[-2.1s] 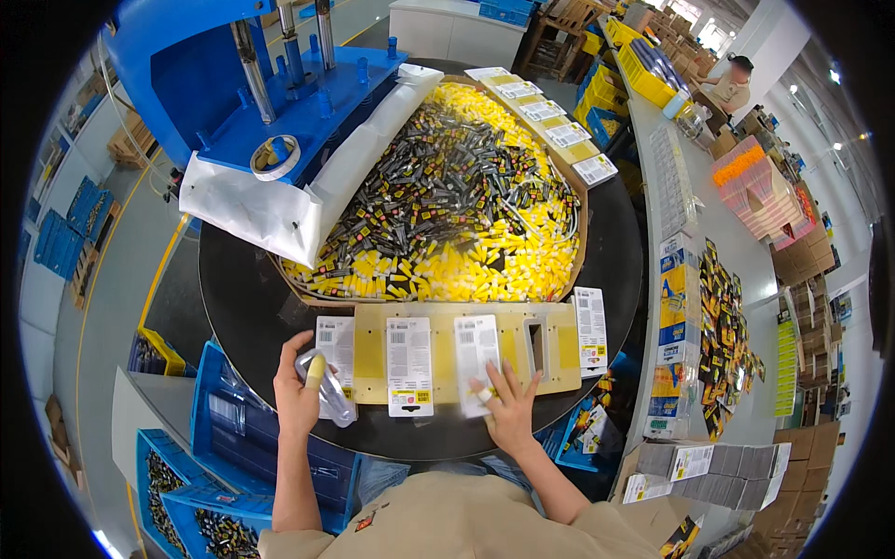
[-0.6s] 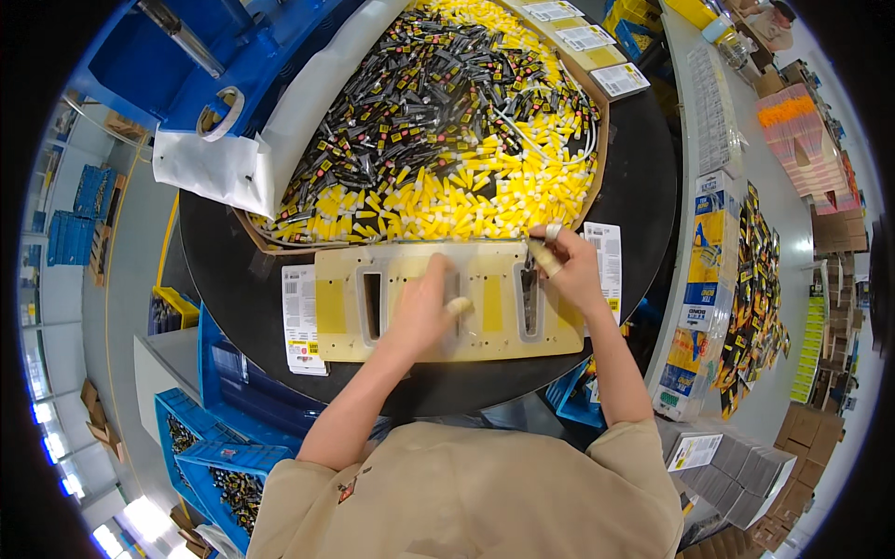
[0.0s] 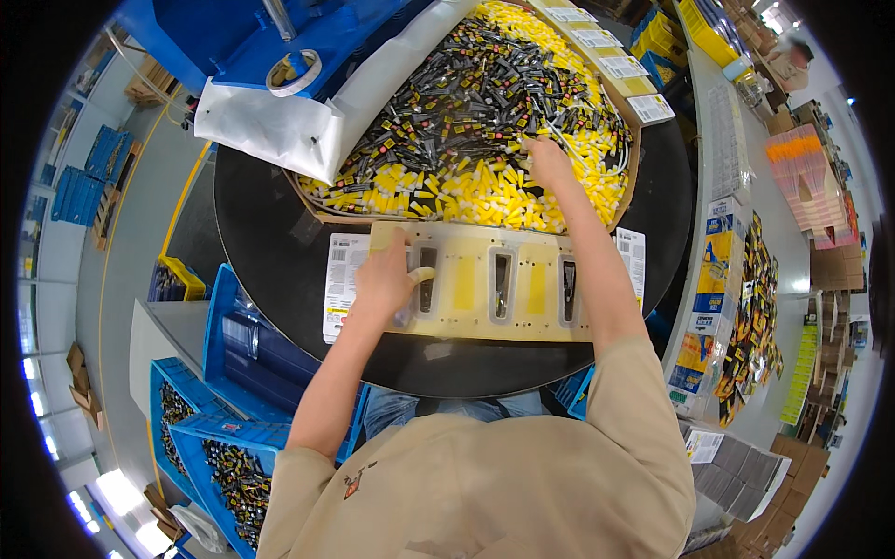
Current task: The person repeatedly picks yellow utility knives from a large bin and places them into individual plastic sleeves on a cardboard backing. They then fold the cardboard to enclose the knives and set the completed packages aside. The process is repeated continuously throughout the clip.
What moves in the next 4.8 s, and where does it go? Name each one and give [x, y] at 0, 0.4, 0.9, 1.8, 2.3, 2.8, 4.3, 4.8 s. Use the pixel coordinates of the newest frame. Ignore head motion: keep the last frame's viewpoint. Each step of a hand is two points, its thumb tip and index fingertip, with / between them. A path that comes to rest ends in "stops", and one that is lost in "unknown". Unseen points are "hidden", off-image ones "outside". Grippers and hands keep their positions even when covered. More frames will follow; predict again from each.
yellow three-slot jig: [492, 284] [492, 284] [492, 284] [492, 284] [492, 284] [492, 284] [478, 290] [317, 238]
yellow three-slot jig: [615, 59] [615, 59] [615, 59] [615, 59] [615, 59] [615, 59] [629, 78] [648, 160]
stack of clear plastic blisters: [401, 296] [390, 254] [378, 201] hidden hidden hidden hidden hidden
printed blister card: hidden hidden hidden hidden hidden hidden [417, 278] [276, 168]
printed blister card: hidden hidden hidden hidden hidden hidden [493, 301] [292, 195]
printed blister card: hidden hidden hidden hidden hidden hidden [561, 305] [326, 239]
left hand: [432, 274]/[409, 243] [408, 190]/[405, 172] [421, 175]/[415, 171] [421, 181]/[416, 175] [425, 288]/[412, 276] [358, 268]/[324, 241] [457, 309]/[472, 268] [400, 254]/[396, 221]
right hand: [529, 164]/[526, 147] [533, 206]/[543, 184] [521, 181]/[529, 169] [514, 248]/[517, 240] [567, 327]/[573, 323] [632, 279]/[647, 270] [667, 279]/[659, 291] [517, 392]/[508, 398]

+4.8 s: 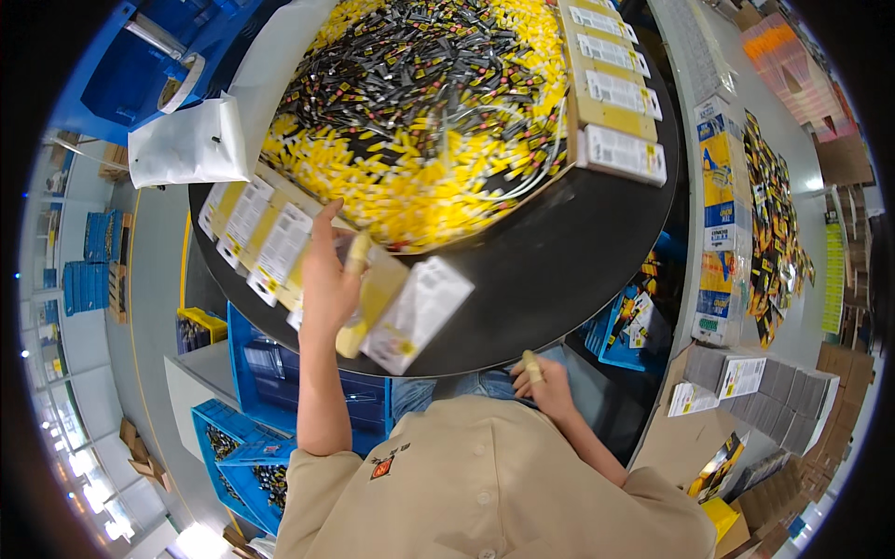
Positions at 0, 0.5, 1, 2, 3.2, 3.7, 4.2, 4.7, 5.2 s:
yellow three-slot jig: [287, 252] [216, 202] hidden hidden hidden hidden hidden hidden hidden
yellow three-slot jig: [606, 73] [554, 201] [478, 246] stops
stack of clear plastic blisters: hidden [436, 350] [325, 331] [554, 245] [450, 270] hidden hidden hidden hidden
printed blister card: [620, 94] [522, 245] [420, 276] hidden hidden hidden hidden hidden hidden
printed blister card: [611, 53] [577, 205] [500, 257] hidden hidden hidden hidden hidden hidden
printed blister card: [601, 22] [623, 173] [568, 239] hidden hidden hidden hidden hidden hidden
left hand: [363, 243]/[352, 212] [429, 318]/[434, 305] [317, 301]/[321, 292] [571, 236]/[558, 201] [453, 259]/[432, 227] [393, 226]/[376, 212] [399, 174]/[388, 171] [394, 224]/[391, 217] [379, 194]/[390, 184]
right hand: [534, 352]/[527, 360] [644, 243]/[644, 243] [580, 289]/[591, 262] [627, 114]/[628, 99] [463, 105]/[468, 102] [489, 199]/[494, 196] [472, 126]/[471, 119] [479, 152]/[480, 146] [543, 245]/[543, 232]

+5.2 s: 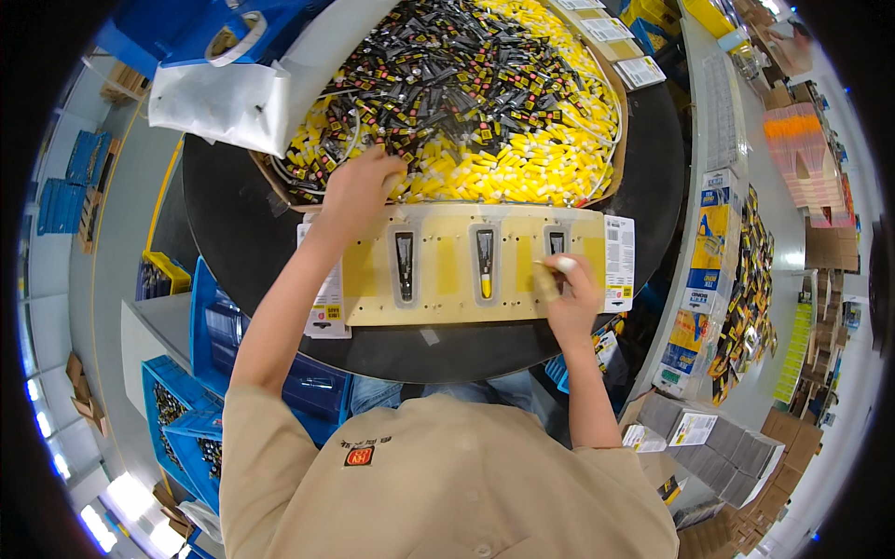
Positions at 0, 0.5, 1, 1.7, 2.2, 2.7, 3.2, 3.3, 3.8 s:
yellow three-slot jig: [478, 263] [478, 263] [478, 263] [478, 263] [429, 267] [266, 215] hidden hidden hidden
yellow three-slot jig: [606, 29] [606, 29] [606, 29] [606, 29] [632, 67] [641, 157] [516, 248] [491, 253] [471, 254]
stack of clear plastic blisters: hidden hidden hidden hidden hidden [420, 315] [365, 342] [335, 329] [265, 293]
printed blister card: hidden hidden [315, 270] [402, 278] [342, 263] hidden hidden hidden hidden
printed blister card: hidden hidden [602, 268] [481, 277] [442, 280] [248, 187] hidden hidden hidden
printed blister card: hidden hidden [629, 254] [552, 280] [500, 290] [268, 243] hidden hidden hidden
printed blister card: hidden hidden hidden hidden hidden [631, 178] [455, 273] [421, 274] [404, 270]
printed blister card: hidden hidden hidden hidden hidden [646, 140] [527, 253] [499, 262] [482, 268]
printed blister card: hidden hidden hidden hidden hidden [656, 107] [590, 238] [569, 253] [523, 270]
left hand: [389, 187]/[401, 178] [378, 313]/[396, 292] [302, 267]/[291, 253] [421, 287]/[411, 233] [431, 278]/[450, 231] [435, 291]/[425, 242] [369, 312]/[374, 304] [335, 300]/[339, 292] [261, 258]/[265, 245]
right hand: [540, 276]/[544, 264] [621, 253]/[641, 242] [623, 274]/[629, 263] [572, 260]/[584, 231] [635, 280]/[633, 287] [572, 339]/[558, 338] [596, 315]/[597, 318] [567, 334]/[574, 335] [521, 319]/[515, 290]

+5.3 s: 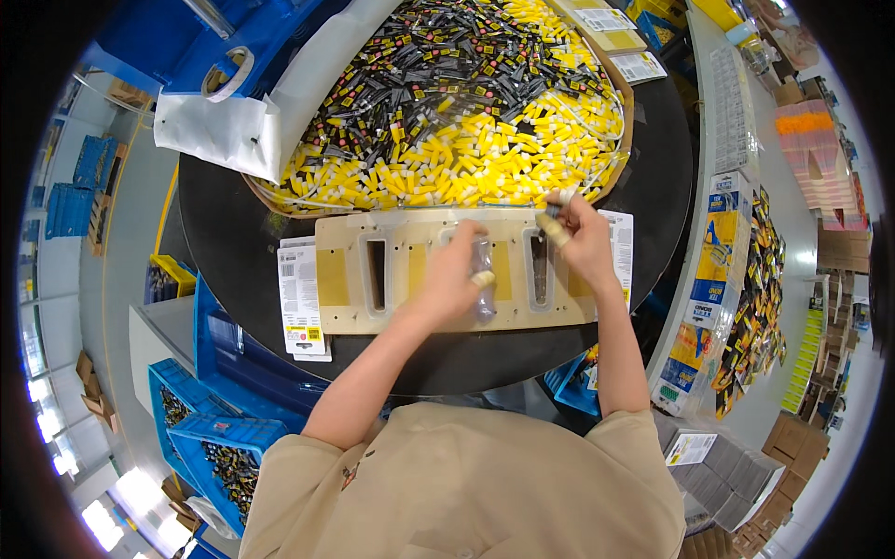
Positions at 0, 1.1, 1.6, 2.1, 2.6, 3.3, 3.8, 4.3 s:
stack of clear plastic blisters: [482, 277] hidden [332, 212] hidden hidden hidden hidden hidden
printed blister card: hidden hidden hidden hidden hidden hidden [302, 295] [336, 290]
printed blister card: hidden hidden hidden hidden hidden [619, 257] [616, 266] [466, 286]
printed blister card: hidden hidden hidden hidden hidden hidden [646, 255] [549, 278]
black tube: [551, 212] hidden [536, 261] [536, 261] [536, 261] [536, 261] [536, 261] hidden
yellow nozzle cap: hidden hidden hidden [470, 253] [466, 304] [466, 304] [466, 304] hidden
left hand: [495, 276]/[479, 232] [347, 166]/[342, 156] [367, 167]/[361, 167] [377, 203]/[364, 202] [387, 174]/[380, 169] [485, 296]/[474, 282] [360, 278]/[333, 253] [316, 285]/[307, 278]
right hand: [541, 213]/[546, 196] [472, 240]/[472, 225] [505, 132]/[509, 123] [477, 255]/[490, 243] [541, 296]/[535, 279] [623, 249]/[640, 233] [631, 275]/[639, 266] [545, 274]/[564, 240]

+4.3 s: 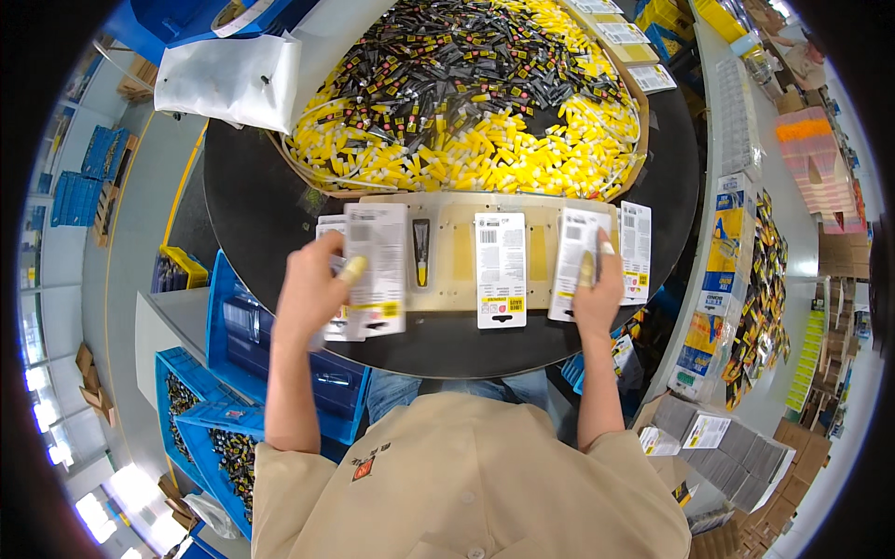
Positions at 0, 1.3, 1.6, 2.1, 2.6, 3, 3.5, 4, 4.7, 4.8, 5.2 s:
yellow three-slot jig: [621, 34] [655, 145] [602, 223] [500, 259] stops
yellow three-slot jig: [494, 252] [282, 184] [244, 154] hidden hidden hidden hidden hidden hidden hidden hidden
stack of clear plastic blisters: hidden hidden [454, 338] [330, 299] [405, 315] [565, 280] hidden hidden [398, 280] hidden hidden
printed blister card: hidden hidden [657, 201] [581, 274] [436, 274] [707, 205] hidden hidden hidden hidden hidden
printed blister card: hidden [662, 137] [619, 223] [511, 274] hidden hidden hidden hidden hidden hidden hidden
printed blister card: hidden [648, 175] [568, 251] [433, 270] [432, 246] hidden hidden hidden hidden hidden hidden
printed blister card: [501, 270] [275, 173] hidden hidden hidden hidden hidden hidden hidden hidden hidden
printed blister card: [579, 263] [292, 224] hidden hidden hidden hidden hidden hidden hidden hidden hidden
left hand: [358, 260]/[349, 254] [378, 222]/[355, 173] [462, 317]/[459, 298] [331, 268]/[335, 259] [397, 269]/[400, 235] [567, 288]/[577, 242] [574, 275]/[562, 238] [516, 265]/[493, 224] [424, 250]/[398, 218] [417, 236]/[398, 209] [440, 151]/[440, 142]
right hand: [575, 259]/[593, 228] [568, 350]/[555, 348] [651, 281]/[656, 282] [578, 329]/[603, 322] [453, 328]/[446, 316] [707, 237]/[696, 235] [546, 116]/[550, 111] [579, 204]/[587, 198] [529, 188]/[531, 178] [514, 229]/[515, 213] [551, 163]/[553, 151]

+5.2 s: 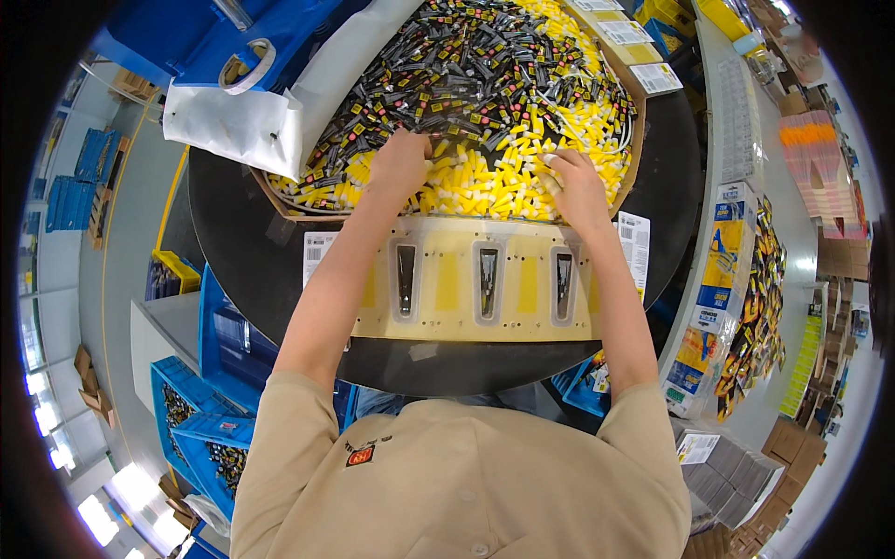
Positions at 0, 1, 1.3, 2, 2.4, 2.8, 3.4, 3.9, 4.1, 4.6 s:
round black turntable with parts bin: [447, 154] [447, 154] [447, 154] [447, 154] [447, 154] [447, 154] [449, 147] [452, 134] [451, 150] [451, 139]
yellow three-slot jig: [481, 279] [481, 279] [481, 279] [481, 279] [481, 279] [481, 279] [475, 277] [337, 261] [266, 233] [212, 153]
yellow three-slot jig: [622, 32] [622, 32] [622, 32] [622, 32] [622, 32] [622, 32] [630, 44] [653, 92] [658, 154] [547, 257]
printed blister card: hidden hidden hidden hidden hidden hidden hidden hidden [672, 144] [562, 261]
printed blister card: hidden hidden hidden hidden hidden hidden hidden hidden [660, 184] [494, 284]
printed blister card: hidden hidden hidden [327, 290] [324, 290] [353, 287] [403, 287] [276, 231] hidden hidden
printed blister card: hidden hidden hidden [633, 259] [612, 273] [485, 296] [485, 296] [330, 271] [259, 238] hidden
printed blister card: hidden hidden hidden hidden [645, 260] [531, 287] [558, 299] [398, 317] [296, 293] hidden
left hand: [422, 162]/[423, 153] [424, 176]/[427, 170] [418, 175]/[418, 169] [395, 270]/[417, 263] [324, 275]/[299, 251] [329, 286]/[325, 276] [431, 301]/[437, 254] [368, 266]/[375, 216] [399, 277]/[390, 226] [398, 335]/[405, 330]
right hand: [540, 175]/[542, 162] [499, 301]/[506, 285] [560, 311]/[564, 299] [634, 251]/[654, 239] [638, 285]/[646, 269] [542, 279]/[565, 252] [677, 249]/[677, 260] [564, 354]/[561, 352] [536, 376]/[523, 378] [626, 313]/[622, 312]

